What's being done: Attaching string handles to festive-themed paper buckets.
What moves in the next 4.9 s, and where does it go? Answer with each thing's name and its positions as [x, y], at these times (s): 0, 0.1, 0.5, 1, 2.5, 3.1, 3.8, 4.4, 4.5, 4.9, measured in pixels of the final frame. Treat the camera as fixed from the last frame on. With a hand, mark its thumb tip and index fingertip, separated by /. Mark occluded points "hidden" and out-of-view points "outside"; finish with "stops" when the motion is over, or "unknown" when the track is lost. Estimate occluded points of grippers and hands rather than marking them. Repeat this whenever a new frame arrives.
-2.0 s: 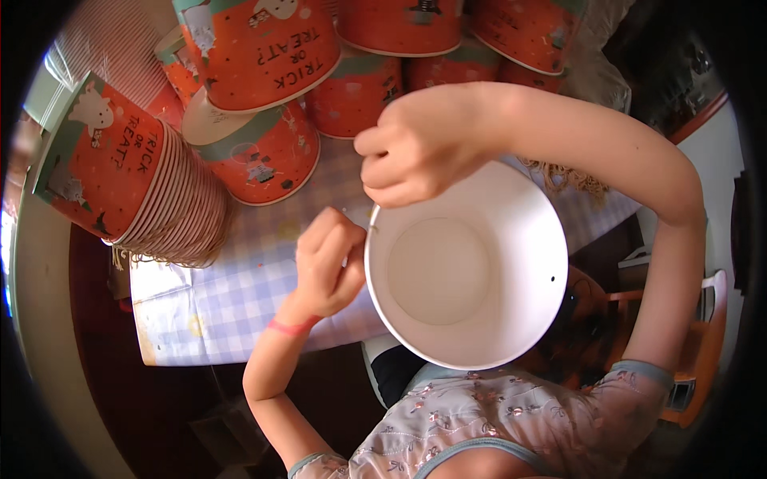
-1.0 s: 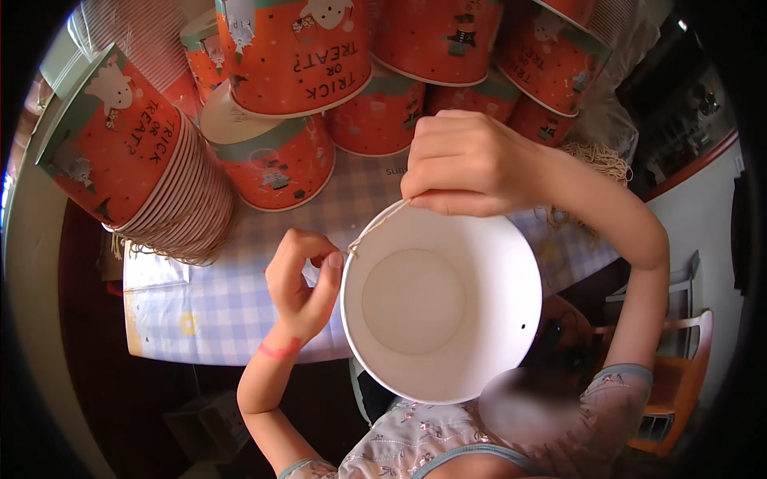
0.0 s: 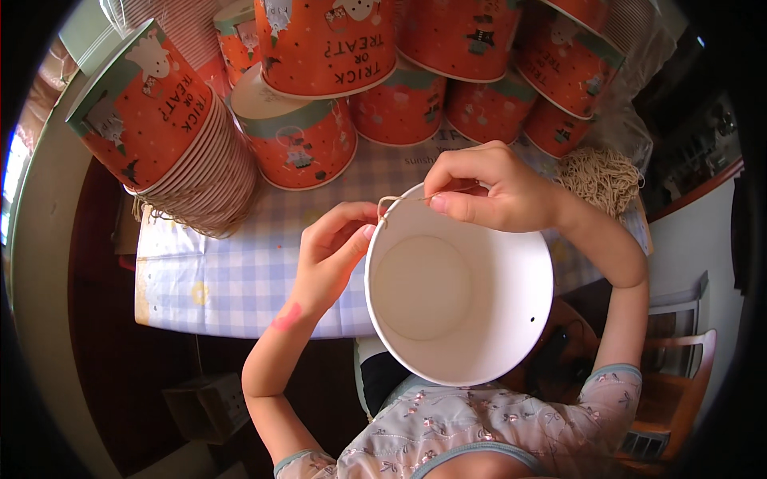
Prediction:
orange paper bucket with white interior: [458, 283] [464, 285] [470, 290] [449, 283] [416, 286] [412, 299] [408, 289] [411, 286] [407, 286] [425, 307]
piece of twine string: [398, 199] [401, 200] [410, 224] [391, 242] [344, 271] [334, 296] [304, 263] [305, 231] [306, 258] [348, 350]
left hand: [373, 230]/[382, 213] [381, 232]/[389, 218] [380, 251]/[380, 247] [339, 246]/[336, 244] [275, 283]/[272, 278] [301, 273]/[268, 273] [307, 269]/[274, 272] [312, 267]/[273, 248] [307, 270]/[267, 257] [333, 396]/[281, 364]
right hand: [442, 206]/[439, 201] [442, 209]/[439, 204] [447, 218]/[442, 216] [439, 245]/[440, 238] [391, 276]/[412, 264] [377, 294]/[368, 284] [311, 251]/[313, 245] [314, 207]/[307, 188] [338, 223]/[337, 204] [432, 369]/[415, 309]

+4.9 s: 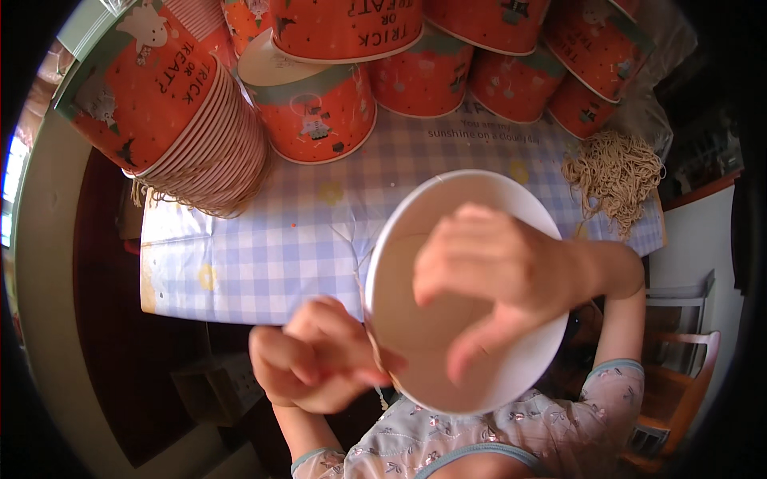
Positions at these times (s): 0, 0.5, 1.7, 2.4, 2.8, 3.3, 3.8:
orange paper bucket with white interior: [461, 299] [443, 320] [467, 182] [466, 157] [450, 164] stops
piece of twine string: [375, 350] [430, 464] [414, 294] [428, 294] [416, 293] [406, 294] [402, 291]
left hand: [361, 403]/[300, 366] [424, 448]/[370, 413] [404, 281]/[342, 284] [398, 251]/[344, 261] [378, 251]/[334, 258] [350, 262]/[331, 252] [389, 258]/[385, 243]
right hand: [464, 365]/[448, 301] [526, 407]/[512, 398] [529, 282]/[527, 274] [432, 266]/[421, 246] [416, 253]/[421, 237] [406, 250]/[409, 237] unknown

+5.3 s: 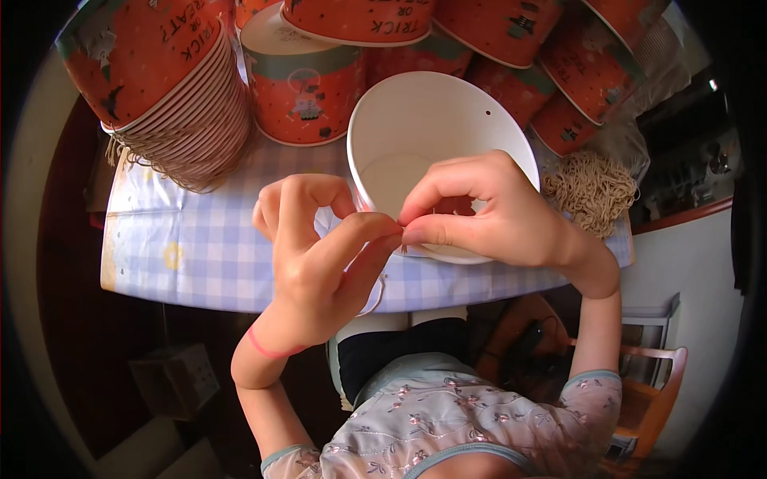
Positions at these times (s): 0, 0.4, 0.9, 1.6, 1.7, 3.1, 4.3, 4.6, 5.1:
orange paper bucket with white interior: [436, 158] [435, 160] [436, 162] [438, 161] [437, 161] [434, 153] [433, 158] [431, 160] [419, 165]
piece of twine string: [382, 281] [379, 281] [379, 277] [383, 237] [383, 237] [376, 225] [392, 248] [397, 262] [393, 279]
left hand: [381, 243]/[385, 226] [387, 241]/[384, 231] [394, 244]/[386, 235] [392, 248]/[384, 233] [391, 248]/[384, 233] [383, 239]/[376, 223] [376, 247]/[375, 237] [406, 258]/[383, 269] [394, 266]/[378, 289]
right hand: [413, 237]/[413, 222] [418, 241]/[423, 230] [411, 242]/[417, 228] [412, 239]/[410, 235] [412, 239]/[410, 235] [416, 217]/[415, 215] [413, 237]/[415, 228] [420, 270]/[428, 259] [422, 272]/[434, 259]

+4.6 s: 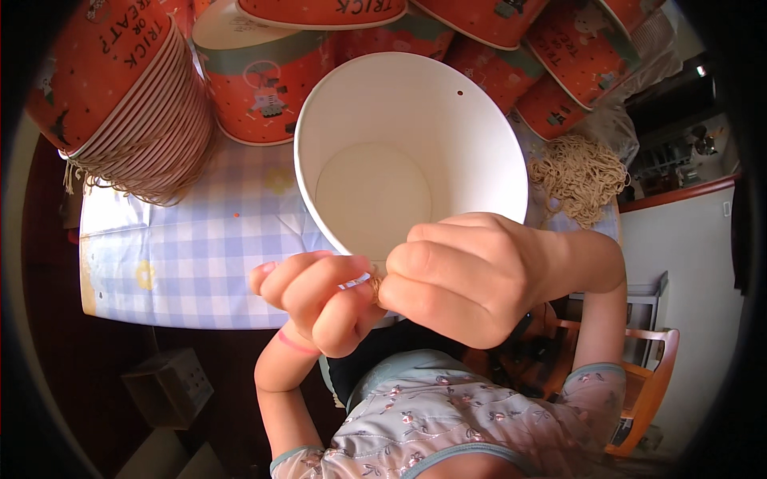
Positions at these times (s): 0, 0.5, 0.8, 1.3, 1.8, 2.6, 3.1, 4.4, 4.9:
orange paper bucket with white interior: [410, 162] [395, 167] [394, 166] [395, 166] [391, 168] [371, 176] [375, 174] stops
piece of twine string: [375, 283] [371, 301] [369, 306] [372, 306] [373, 310] [373, 310] [374, 311] [378, 294] [381, 293]
left hand: [385, 277]/[359, 292] [372, 283]/[356, 311] [373, 286]/[361, 308] [372, 295]/[357, 317] [375, 288]/[369, 315] [351, 315]/[362, 331] [350, 308]/[360, 329] [385, 295]/[360, 291] [384, 287]/[364, 286]
right hand: [402, 289]/[410, 280] [404, 294]/[417, 280] [399, 285]/[396, 279] [401, 282]/[392, 278] [406, 287]/[404, 278] [416, 295]/[407, 271] [396, 293]/[396, 288] [394, 294]/[404, 274] [396, 302]/[374, 282]

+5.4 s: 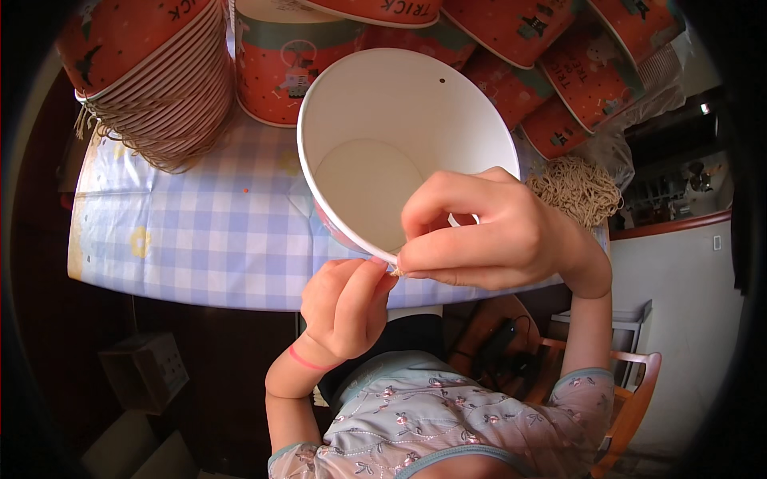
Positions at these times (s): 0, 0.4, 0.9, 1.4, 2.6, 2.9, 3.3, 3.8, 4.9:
orange paper bucket with white interior: [405, 156] [403, 155] [403, 158] [403, 152] [459, 143] [463, 142] [460, 143] [462, 134] [464, 112]
piece of twine string: [395, 272] [398, 270] [399, 267] [391, 250] [424, 213] [434, 207] [436, 211] [450, 182] [395, 254]
left hand: [385, 267]/[375, 260] [376, 271]/[368, 258] [372, 270]/[375, 252] [352, 246]/[346, 230] [428, 233]/[422, 224] [434, 232]/[432, 223] [433, 234]/[431, 226] [436, 193]/[433, 190] [434, 151]/[433, 152]
right hand: [422, 273]/[424, 262] [432, 274]/[437, 266] [427, 262]/[424, 268] [465, 257]/[472, 257] [509, 241]/[542, 191] [460, 219]/[438, 217] [464, 226]/[459, 225] [466, 197]/[469, 189] [456, 157]/[469, 164]

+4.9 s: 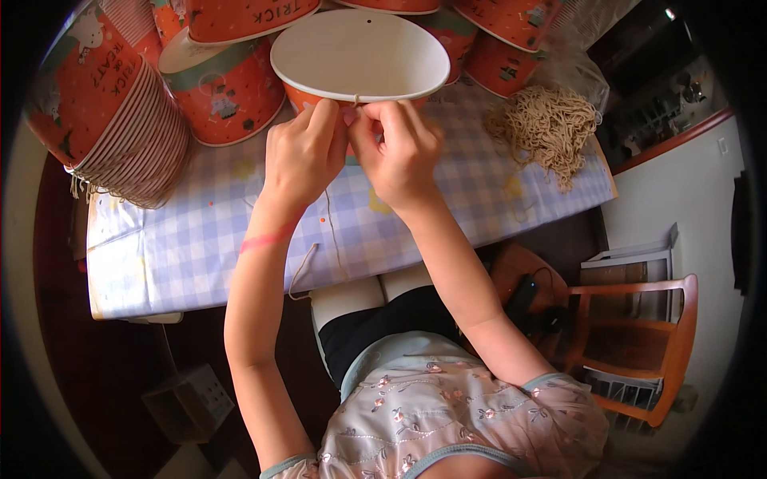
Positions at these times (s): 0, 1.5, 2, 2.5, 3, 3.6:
piece of twine string: [331, 222] [337, 240] [347, 230] [373, 119] [372, 124] [377, 179]
left hand: [341, 118]/[337, 119] [354, 130]/[350, 122] [363, 125]/[359, 134] [367, 124]/[361, 134] [356, 133]/[353, 130] [382, 215]/[357, 193]
right hand: [362, 116]/[372, 117] [391, 124]/[397, 119] [388, 120]/[392, 117] [390, 119]/[395, 116] [392, 123]/[399, 120] [404, 121]/[394, 100]

